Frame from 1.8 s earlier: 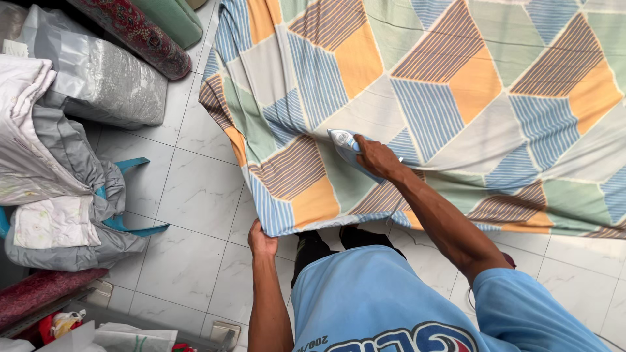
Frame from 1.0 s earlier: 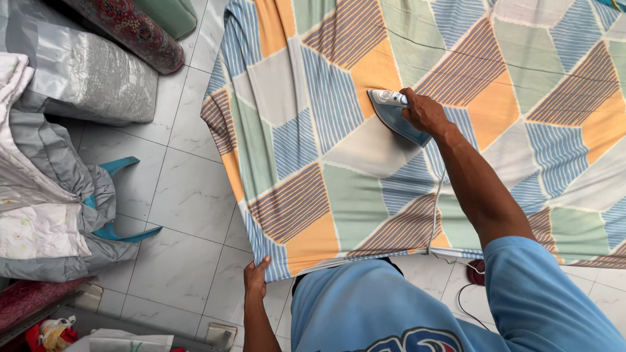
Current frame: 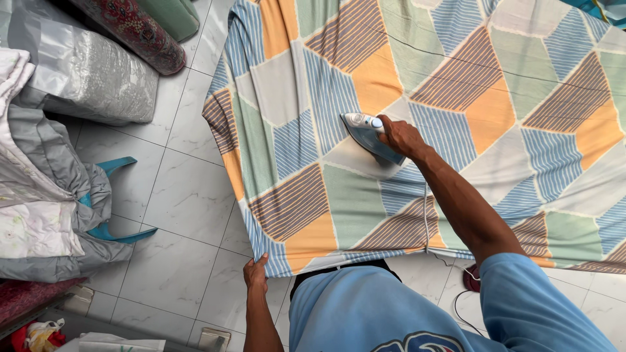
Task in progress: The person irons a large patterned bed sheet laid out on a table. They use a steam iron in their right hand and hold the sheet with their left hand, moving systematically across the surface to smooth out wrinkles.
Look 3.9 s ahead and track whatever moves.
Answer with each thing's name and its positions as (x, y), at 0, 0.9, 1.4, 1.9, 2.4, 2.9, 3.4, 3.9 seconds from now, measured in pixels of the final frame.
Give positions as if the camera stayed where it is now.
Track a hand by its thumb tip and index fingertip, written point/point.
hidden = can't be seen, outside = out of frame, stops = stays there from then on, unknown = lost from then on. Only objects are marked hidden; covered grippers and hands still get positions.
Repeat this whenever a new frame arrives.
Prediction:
blue and white steam iron: (373, 137) (369, 108) (353, 149) (389, 121) (390, 153) (393, 155) (389, 138) (365, 151)
geometric patterned bed sheet: (440, 132) (442, 119) (439, 121) (438, 129) stops
left hand: (267, 252)/(266, 253) (283, 247)/(282, 249) (268, 239)/(267, 242) (265, 240)/(264, 242) (266, 237)/(264, 240) (267, 238)/(266, 241) (266, 241)/(267, 244) (263, 244)/(263, 245)
right hand: (384, 136)/(380, 122) (378, 107)/(380, 89) (363, 154)/(364, 137) (393, 121)/(396, 105) (391, 158)/(402, 136) (394, 161)/(391, 139) (393, 141)/(404, 111) (369, 157)/(375, 132)

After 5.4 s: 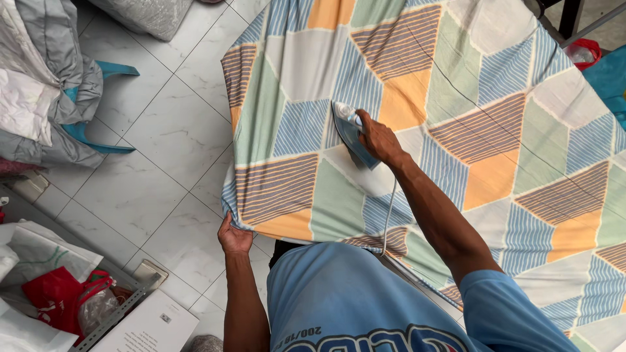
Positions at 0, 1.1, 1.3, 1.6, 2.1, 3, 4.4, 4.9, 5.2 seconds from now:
blue and white steam iron: (354, 134) (303, 174) (311, 176) (336, 162) (346, 168) (336, 147) (407, 172) (350, 139) (426, 175)
geometric patterned bed sheet: (445, 147) (435, 137) (438, 133) (438, 140) (428, 149) (438, 153) (441, 162) (439, 154) (438, 146)
left hand: (228, 212)/(235, 201) (227, 209)/(234, 197) (243, 203)/(249, 196) (234, 195)/(244, 188) (269, 126)/(281, 135) (288, 141)/(285, 140) (288, 146)/(289, 147) (323, 169)/(324, 165) (325, 175)/(324, 170)
right hand: (363, 136)/(358, 114) (310, 186)/(299, 161) (318, 188)/(311, 161) (341, 168)/(342, 141) (352, 174)/(363, 150) (343, 157)/(339, 131) (410, 181)/(421, 160) (354, 149)/(359, 122) (433, 184)/(437, 159)

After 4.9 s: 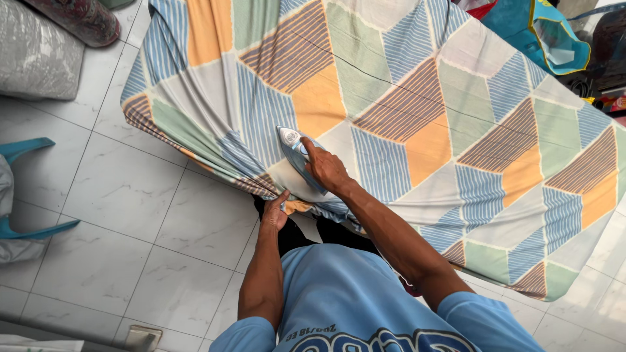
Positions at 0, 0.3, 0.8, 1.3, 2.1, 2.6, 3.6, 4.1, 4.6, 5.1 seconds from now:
blue and white steam iron: (301, 158) (386, 162) (351, 174) (386, 189) (364, 142) (325, 159) (414, 154) (439, 167) (410, 208) (423, 184)
geometric patterned bed sheet: (391, 132) (388, 123) (395, 124) (390, 121) (398, 120) (412, 116) (394, 120) (393, 125) (389, 128) (390, 132)
left hand: (287, 189)/(287, 182) (292, 193)/(290, 186) (312, 211)/(311, 200) (316, 231)/(309, 221) (330, 230)/(314, 221) (344, 228)/(335, 218) (323, 220)/(324, 209) (344, 244)/(346, 232) (328, 252)/(329, 247) (329, 257)/(331, 250)
right hand: (309, 166)/(303, 138) (396, 168)/(391, 143) (366, 180)/(349, 162) (399, 195)/(381, 178) (370, 140)/(360, 120) (334, 157)/(319, 140) (419, 159)/(423, 137) (449, 169)/(439, 150) (421, 218)/(403, 205) (435, 185)/(423, 169)

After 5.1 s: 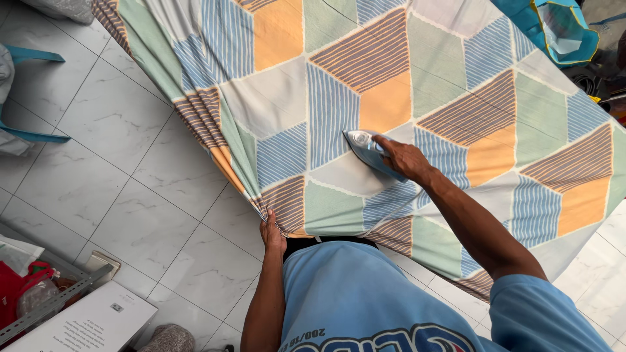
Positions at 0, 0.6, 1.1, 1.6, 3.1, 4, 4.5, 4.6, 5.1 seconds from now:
blue and white steam iron: (375, 154) (348, 164) (314, 119) (287, 129) (311, 100) (449, 260) (491, 319) (502, 334) outside
geometric patterned bed sheet: (362, 103) (364, 101) (366, 113) (361, 110) (377, 101) (362, 140) (378, 145) (376, 146) (390, 137)
left hand: (269, 209)/(275, 206) (270, 209)/(276, 206) (267, 219)/(272, 214) (268, 231)/(275, 226) (298, 217)/(305, 217) (331, 248)/(335, 239) (349, 255)/(352, 242) (363, 252)/(364, 241) (411, 269)/(407, 257)
right hand: (386, 158)/(377, 138) (358, 167)/(347, 145) (320, 116)/(313, 92) (292, 128)/(285, 104) (313, 93)/(316, 72) (456, 272)/(461, 242) (497, 334)/(509, 305) (509, 349)/(524, 323) outside/(559, 343)

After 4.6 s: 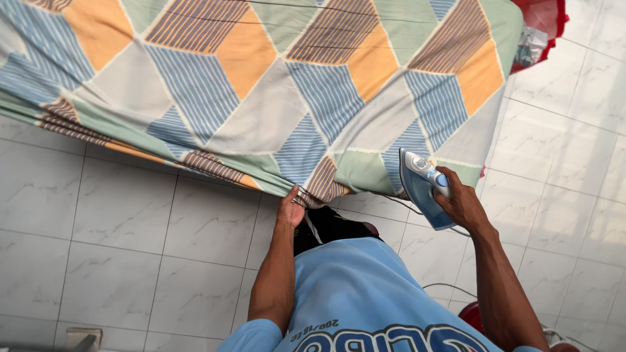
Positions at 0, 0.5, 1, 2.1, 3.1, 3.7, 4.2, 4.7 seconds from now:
blue and white steam iron: (425, 187) (460, 187) (452, 143) (405, 114) (386, 121) (393, 137) (360, 137) (338, 77)
geometric patterned bed sheet: (259, 83) (268, 69) (290, 72) (313, 84) (316, 84) (340, 80) (342, 74) (340, 69)
left hand: (297, 185)/(298, 176) (345, 178)/(343, 172) (375, 190)/(372, 180) (388, 209)/(383, 211) (389, 209)/(382, 209) (392, 207)/(387, 206) stops
right hand: (434, 195)/(437, 168) (468, 195)/(472, 170) (461, 148)/(453, 122) (410, 111)/(410, 87) (391, 120)/(391, 95) (404, 135)/(389, 118) (369, 133)/(351, 119) (341, 71)/(329, 48)

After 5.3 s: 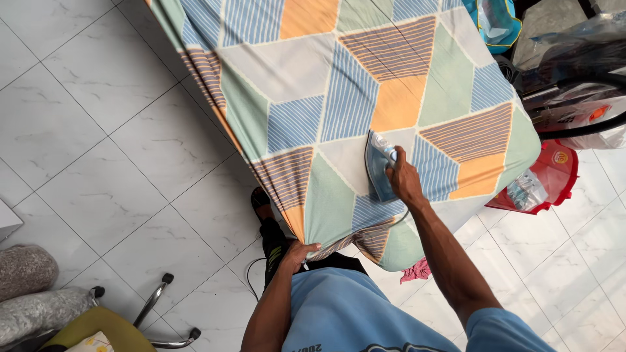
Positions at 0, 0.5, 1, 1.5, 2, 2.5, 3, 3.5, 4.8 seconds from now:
blue and white steam iron: (382, 166) (375, 154) (329, 150) (301, 122) (265, 92) (288, 115) (266, 119) (229, 109) (268, 92)
geometric patterned bed sheet: (347, 103) (343, 103) (343, 87) (320, 68) (320, 69) (310, 68) (296, 71) (290, 69) (290, 69)
left hand: (322, 245)/(318, 237) (307, 225)/(305, 222) (255, 170)/(267, 163) (238, 174)/(243, 168) (242, 181)/(246, 178) (215, 173)/(226, 163) (199, 189)/(201, 182) (192, 192)/(195, 185) (184, 192)/(184, 188)
right hand: (390, 170)/(397, 148) (380, 154)/(385, 131) (337, 149)/(333, 126) (311, 122)/(304, 101) (274, 91)/(265, 68) (298, 113)/(290, 91) (272, 115)/(263, 94) (230, 104)/(222, 81) (271, 84)/(270, 65)

